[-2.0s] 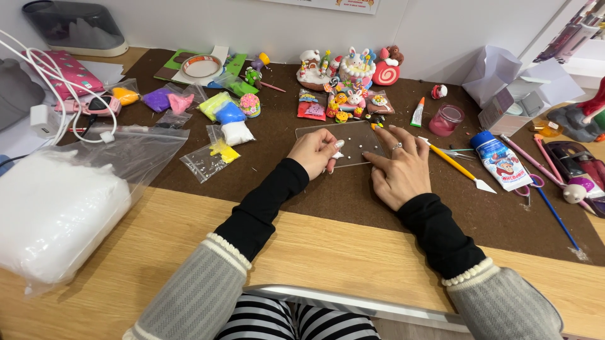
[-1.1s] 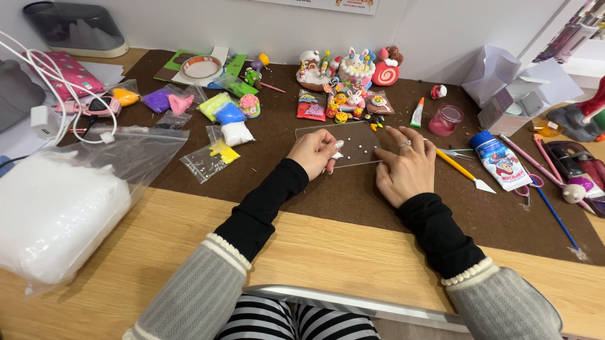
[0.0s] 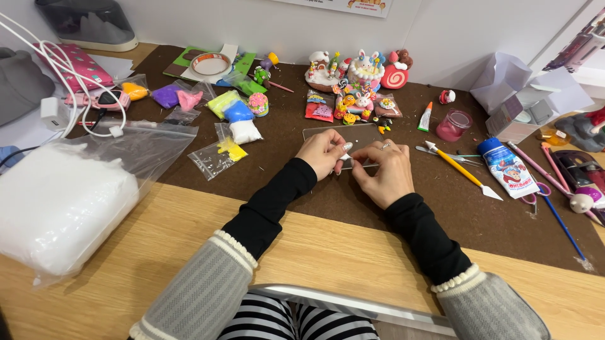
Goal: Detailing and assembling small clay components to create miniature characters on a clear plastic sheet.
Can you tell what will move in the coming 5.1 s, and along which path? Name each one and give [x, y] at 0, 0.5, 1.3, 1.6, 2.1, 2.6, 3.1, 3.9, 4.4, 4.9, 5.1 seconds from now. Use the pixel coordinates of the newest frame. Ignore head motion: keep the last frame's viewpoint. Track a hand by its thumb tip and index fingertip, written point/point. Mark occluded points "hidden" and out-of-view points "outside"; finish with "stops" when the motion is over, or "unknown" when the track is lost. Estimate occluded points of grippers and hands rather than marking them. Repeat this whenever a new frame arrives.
small white clay figure: [345, 157] [345, 156] [322, 142] stops
left hand: [345, 147]/[346, 151] [345, 147]/[346, 150] [320, 133]/[322, 137] [321, 134]/[323, 137] [320, 137]/[331, 140] [335, 149]/[340, 153] [335, 149]/[338, 148] [316, 125]/[323, 122] [307, 132]/[314, 115] [315, 129]/[321, 123] [318, 135]/[323, 122]
right hand: [352, 163]/[353, 161] [353, 162]/[354, 161] [335, 175]/[333, 165] [337, 174]/[333, 164] [344, 163]/[341, 157] [344, 151]/[339, 145] [346, 152]/[343, 149] [334, 169]/[336, 164] [333, 169]/[335, 162] [341, 171]/[337, 157] [356, 172]/[340, 156]

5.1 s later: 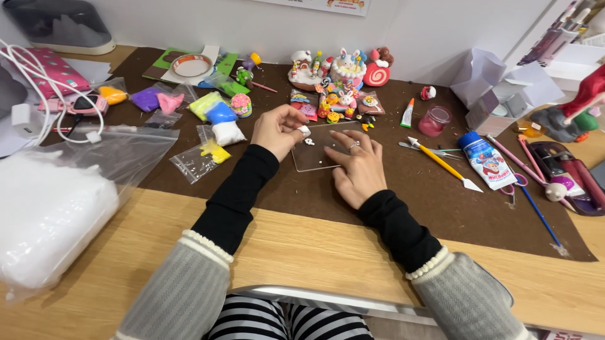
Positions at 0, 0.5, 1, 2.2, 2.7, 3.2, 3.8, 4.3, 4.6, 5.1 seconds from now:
left hand: [302, 134]/[307, 121] [300, 128]/[307, 121] [295, 123]/[305, 117] [302, 124]/[305, 120] [303, 124]/[305, 120] [303, 127]/[308, 118] [328, 142]/[326, 138] [325, 142]/[325, 135] [326, 143]/[326, 136] [326, 139]/[331, 140]
right hand: [340, 170]/[325, 155] [330, 176]/[319, 157] [331, 174]/[321, 158] [338, 170]/[324, 153] [334, 173]/[319, 157] [342, 160]/[334, 131] [333, 147]/[332, 146] [333, 151]/[330, 146] [336, 149]/[333, 146] [337, 145]/[335, 142]

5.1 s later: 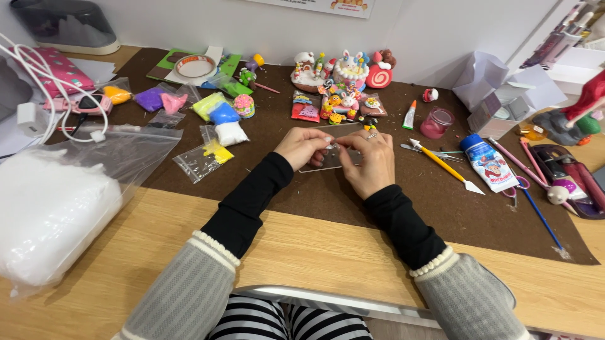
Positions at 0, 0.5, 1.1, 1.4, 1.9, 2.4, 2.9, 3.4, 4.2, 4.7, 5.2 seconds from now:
left hand: [329, 140]/[333, 141] [329, 143]/[331, 144] [321, 134]/[324, 129] [314, 128]/[315, 124] [309, 126]/[310, 125] [309, 127]/[310, 125] [310, 127]/[310, 126] [307, 125]/[308, 124] [302, 126]/[304, 125] stops
right hand: [340, 146]/[338, 144] [341, 148]/[339, 144] [335, 152]/[337, 153] [326, 159]/[326, 160] [322, 155]/[325, 162] [319, 162]/[320, 161] [316, 160]/[320, 163] [320, 159]/[318, 156] [322, 167]/[310, 158] [314, 174]/[310, 166] [307, 173]/[310, 166]

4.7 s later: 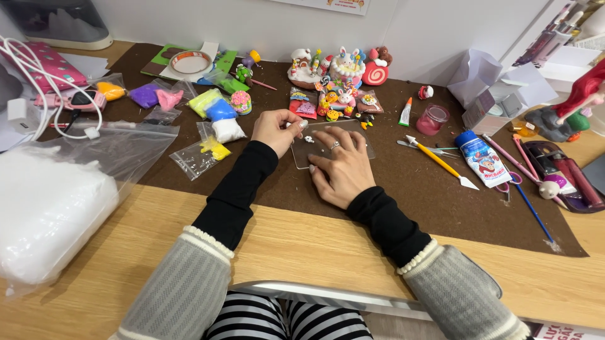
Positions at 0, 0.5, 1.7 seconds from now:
left hand: [301, 123]/[303, 122] [301, 125]/[303, 125] [293, 102]/[295, 106]

